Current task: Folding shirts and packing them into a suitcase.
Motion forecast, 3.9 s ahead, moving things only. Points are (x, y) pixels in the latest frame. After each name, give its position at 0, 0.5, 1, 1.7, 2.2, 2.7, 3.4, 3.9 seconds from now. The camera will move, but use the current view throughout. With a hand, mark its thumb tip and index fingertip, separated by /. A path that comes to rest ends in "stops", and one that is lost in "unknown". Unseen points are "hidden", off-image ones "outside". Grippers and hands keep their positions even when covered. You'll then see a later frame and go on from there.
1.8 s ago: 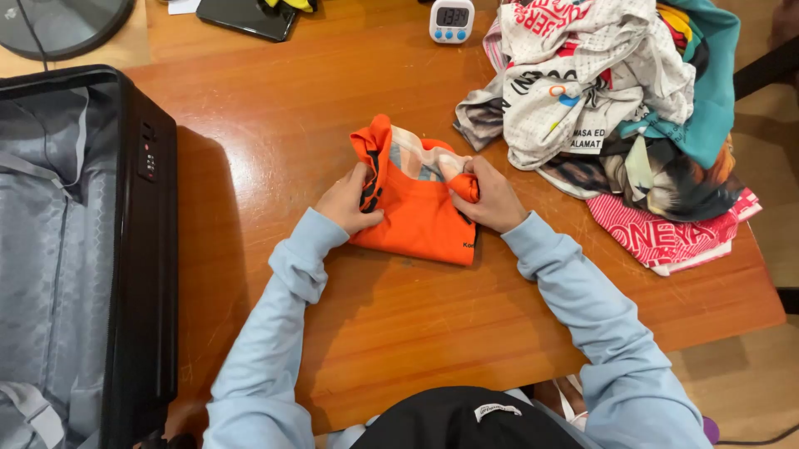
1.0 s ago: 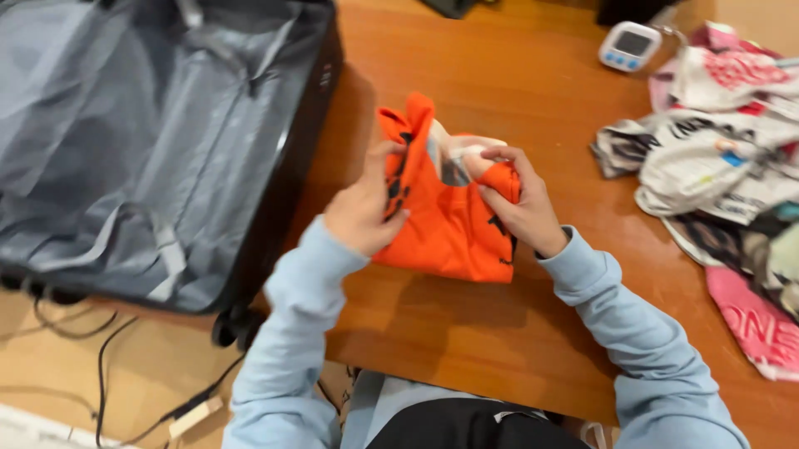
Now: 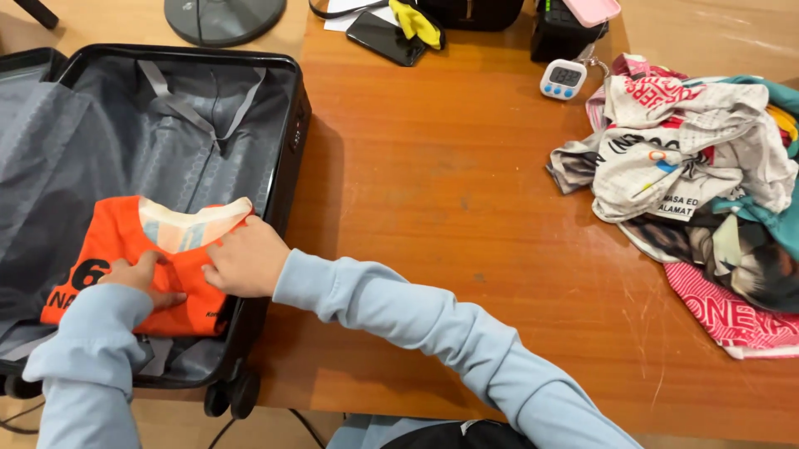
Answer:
orange jersey shirt: (160, 267) (148, 272) (219, 262) stops
white UREA-print shirt: (674, 147) (674, 147) (674, 147) (674, 147) (674, 147) (708, 175) (541, 229) (612, 234)
left hand: (185, 299)/(157, 257) (225, 309)/(209, 297) (328, 280)/(293, 247) (431, 271)/(428, 242) (428, 272)/(427, 245) (436, 276)/(438, 250) (364, 231)/(373, 234) (504, 243)/(476, 176)
right hand: (209, 268)/(231, 261) (203, 272)/(199, 258) (282, 238)/(263, 206) (573, 221)/(565, 210) (579, 206)/(584, 201) (656, 247)/(678, 217) (558, 236)/(562, 214) (671, 215)/(706, 181)

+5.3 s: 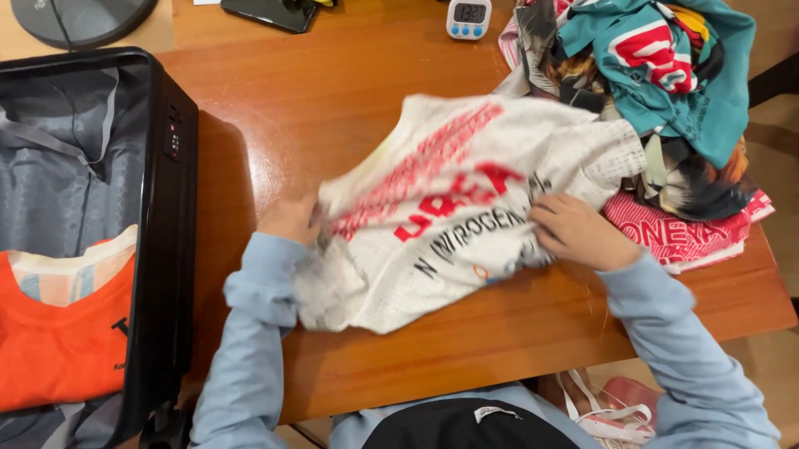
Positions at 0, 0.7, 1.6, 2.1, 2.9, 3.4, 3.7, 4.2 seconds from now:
white UREA-print shirt: (456, 212) (468, 306) (409, 206) (420, 213) (437, 225) (431, 229) (424, 245) (456, 186)
left hand: (316, 218)/(318, 184) (422, 208)/(419, 190) (284, 37)/(278, 8) unknown
right hand: (537, 233)/(531, 218) (560, 259)/(566, 226) (552, 160)/(553, 133) unknown

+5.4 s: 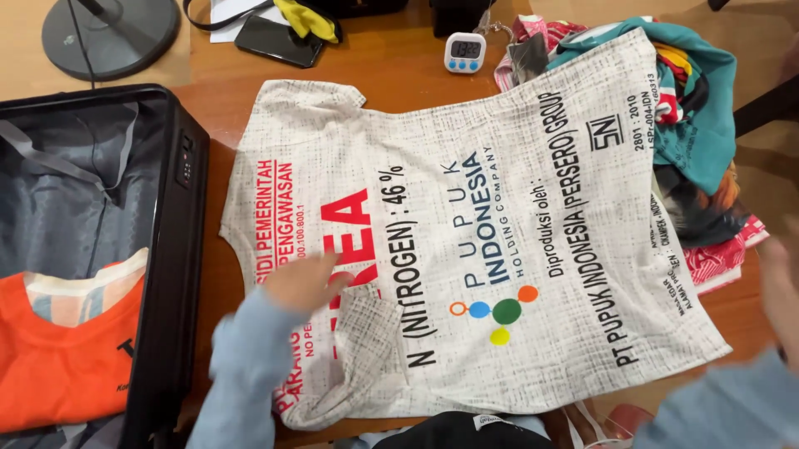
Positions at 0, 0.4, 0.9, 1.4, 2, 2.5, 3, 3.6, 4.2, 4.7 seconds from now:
white UREA-print shirt: (443, 243) (445, 251) (439, 243) (431, 242) (439, 209) (438, 211) (450, 272) (447, 259) (458, 263) (455, 285)
left hand: (350, 277)/(334, 259) (356, 156)/(336, 129) (392, 229)/(378, 191) (360, 385)/(360, 326) (321, 280)/(302, 234) (299, 336)/(313, 318) (337, 372)/(336, 343) (319, 293)/(312, 264) (324, 387)/(369, 358) (348, 307)/(350, 274)

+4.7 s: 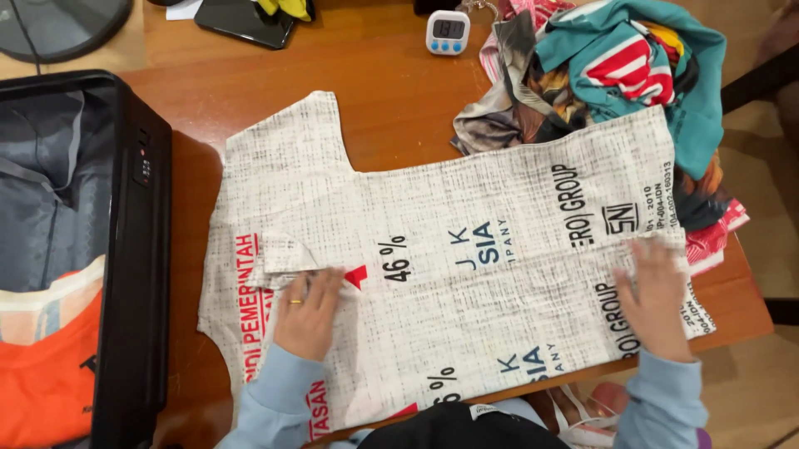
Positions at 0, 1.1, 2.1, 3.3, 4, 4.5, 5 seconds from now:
white UREA-print shirt: (447, 274) (438, 278) (441, 266) (431, 251) (433, 273) (435, 270) (436, 218)
left hand: (338, 300)/(339, 266) (359, 346)/(328, 302) (341, 182)/(359, 157) (250, 366)/(228, 360) (332, 227)/(329, 204) (339, 187)/(335, 171) (332, 169)/(333, 115)
right hand: (620, 267)/(638, 239) (601, 293)/(640, 263) (640, 149)/(628, 123) (676, 298)/(690, 303) (657, 172)/(677, 135) (640, 161)/(661, 135) (652, 142)/(691, 94)

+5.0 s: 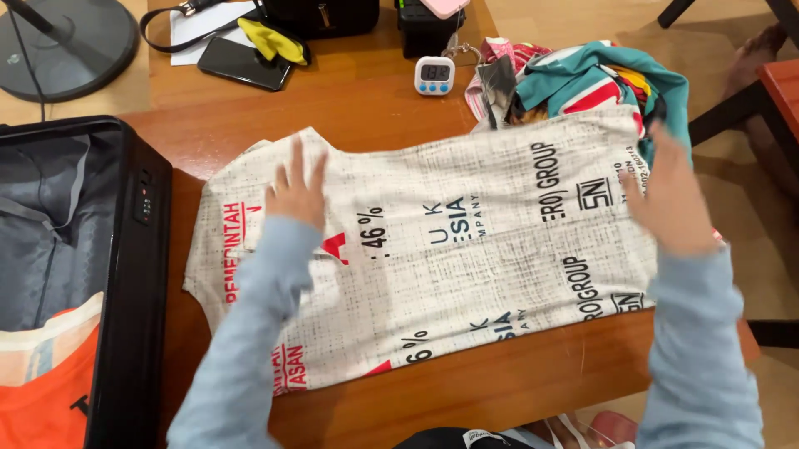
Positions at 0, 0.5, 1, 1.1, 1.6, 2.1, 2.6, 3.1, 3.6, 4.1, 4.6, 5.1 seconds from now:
white UREA-print shirt: (424, 249) (420, 253) (421, 267) (420, 264) (419, 265) (423, 264) (426, 268) (426, 271) (428, 272) (427, 265) (428, 274) (427, 276)
left hand: (323, 204)/(325, 154) (311, 381)/(303, 337) (314, 404)/(296, 364) (321, 407)/(301, 354) (314, 416)/(308, 390) (357, 401)/(365, 361) (403, 398)/(391, 336) (392, 402)/(415, 385) (392, 407)/(395, 351) (425, 353)/(428, 308) (428, 407)/(450, 356) (460, 378)/(478, 349)
right hand: (623, 177)/(655, 134) (647, 302)/(673, 300) (653, 318)/(686, 298) (625, 321)/(647, 288) (647, 329)/(646, 323) (659, 330)/(661, 323) (567, 327)/(595, 287) (689, 312)/(699, 317) (570, 309)/(591, 272) (477, 330)/(474, 287) (599, 275)/(604, 245) (541, 316)/(536, 296)

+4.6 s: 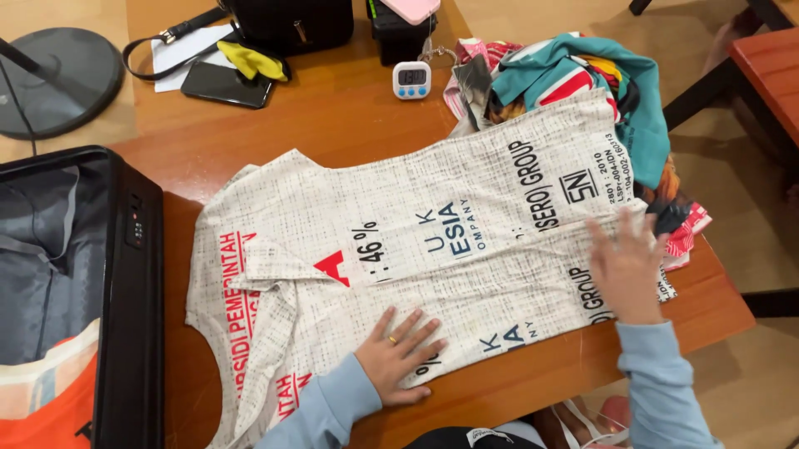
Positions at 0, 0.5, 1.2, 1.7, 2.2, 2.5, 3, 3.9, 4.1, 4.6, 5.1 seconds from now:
left hand: (428, 394)/(445, 343) (457, 363)/(472, 333) (461, 377)/(487, 353) (464, 378)/(488, 349) (417, 285)/(425, 261) (378, 298)/(380, 292) (408, 338)/(411, 291) (435, 389)/(449, 345) (439, 388)/(454, 348) (435, 388)/(454, 350) (447, 374)/(462, 335)
right hand: (588, 249)/(590, 219) (534, 295)/(527, 276) (581, 264)/(593, 233) (552, 274)/(552, 240) (613, 224)/(632, 195) (670, 235)/(676, 232) (679, 243)/(678, 217) (665, 286)/(669, 245) (639, 268)/(665, 244) (596, 269)/(623, 240) (537, 293)/(556, 253)

